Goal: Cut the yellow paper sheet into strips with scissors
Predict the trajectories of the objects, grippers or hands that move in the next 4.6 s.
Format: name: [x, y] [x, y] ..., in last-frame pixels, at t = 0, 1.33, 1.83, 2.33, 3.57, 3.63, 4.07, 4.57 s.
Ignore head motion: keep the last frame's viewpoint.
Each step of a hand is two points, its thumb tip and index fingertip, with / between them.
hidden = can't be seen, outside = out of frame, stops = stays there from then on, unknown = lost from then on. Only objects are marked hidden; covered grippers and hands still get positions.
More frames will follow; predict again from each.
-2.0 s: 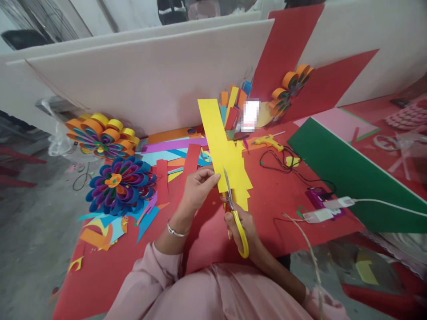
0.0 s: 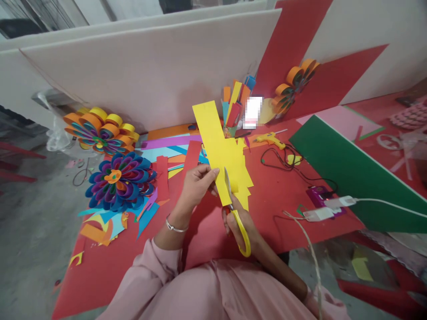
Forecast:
long yellow paper piece: [213, 149] [213, 150] [214, 151] [214, 151] [212, 152] [212, 152] [213, 153] [214, 158]
left hand: [224, 168]/[215, 179] [222, 169]/[219, 176] [222, 169]/[217, 177] [222, 170]/[218, 177] [220, 169]/[220, 173] [220, 169]/[219, 174] [219, 168]/[217, 175] [215, 163]/[208, 172]
right hand: [224, 211]/[216, 199] [223, 211]/[221, 215] [223, 211]/[220, 212] [222, 211]/[220, 211] [222, 210]/[230, 192] [223, 210]/[236, 187] [225, 214]/[227, 191] unknown

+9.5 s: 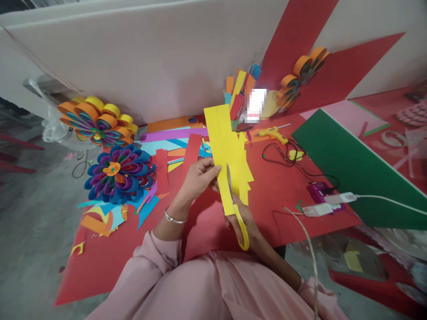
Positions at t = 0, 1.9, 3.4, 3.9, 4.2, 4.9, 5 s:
long yellow paper piece: [222, 157] [217, 161] [224, 172] [223, 172] [218, 177] [226, 189] [226, 189]
left hand: [226, 167]/[220, 171] [219, 158]/[212, 164] [227, 165]/[219, 171] [224, 163]/[217, 171] [218, 159]/[210, 167] [226, 165]/[218, 172] [226, 165]/[218, 172]

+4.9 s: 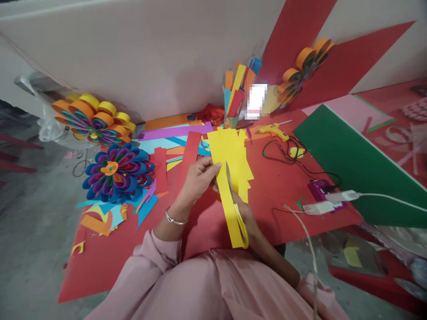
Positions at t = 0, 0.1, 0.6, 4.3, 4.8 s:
long yellow paper piece: [225, 188] [225, 188] [225, 188] [227, 218] [228, 218]

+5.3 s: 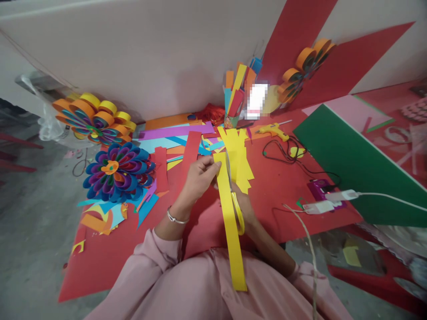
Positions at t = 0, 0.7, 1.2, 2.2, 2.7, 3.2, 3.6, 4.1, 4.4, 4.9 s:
yellow-handled scissors: [233, 193] [232, 188] [248, 180] [253, 181] stops
long yellow paper piece: [230, 219] [229, 217] [205, 168] [209, 169] [211, 168] [209, 165] stops
yellow paper strip: hidden hidden [227, 194] [227, 194] [228, 191] [225, 191] [227, 190] [220, 186] stops
pink patterned pencil: hidden hidden hidden hidden hidden hidden hidden hidden [224, 148] [249, 140]
left hand: [226, 162]/[215, 172] [225, 161]/[214, 171] [192, 143]/[189, 151] [215, 194]/[218, 187] [215, 195]/[216, 183] [211, 192]/[214, 184] stops
right hand: [221, 197]/[217, 187] [222, 195]/[215, 186] [250, 184]/[255, 173] [232, 202]/[229, 193] [223, 193]/[223, 188] [224, 194]/[222, 189] [228, 189]/[225, 185] [226, 159]/[227, 152] [226, 156]/[227, 151] [268, 139]/[268, 138]

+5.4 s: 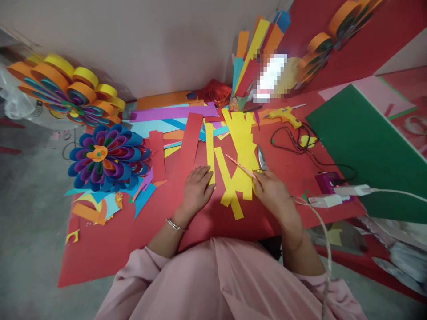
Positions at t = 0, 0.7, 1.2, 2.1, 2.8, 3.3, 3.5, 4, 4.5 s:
pink patterned pencil: [242, 166] [242, 183] [239, 181] [241, 179] [239, 180] stops
right hand: [257, 179]/[252, 177] [220, 181]/[219, 185] [216, 183]/[216, 188] [218, 183]/[217, 189] [218, 183]/[216, 188] [217, 185]/[216, 191] [216, 185]/[216, 191] [218, 184]/[216, 188] [215, 187]/[215, 192]

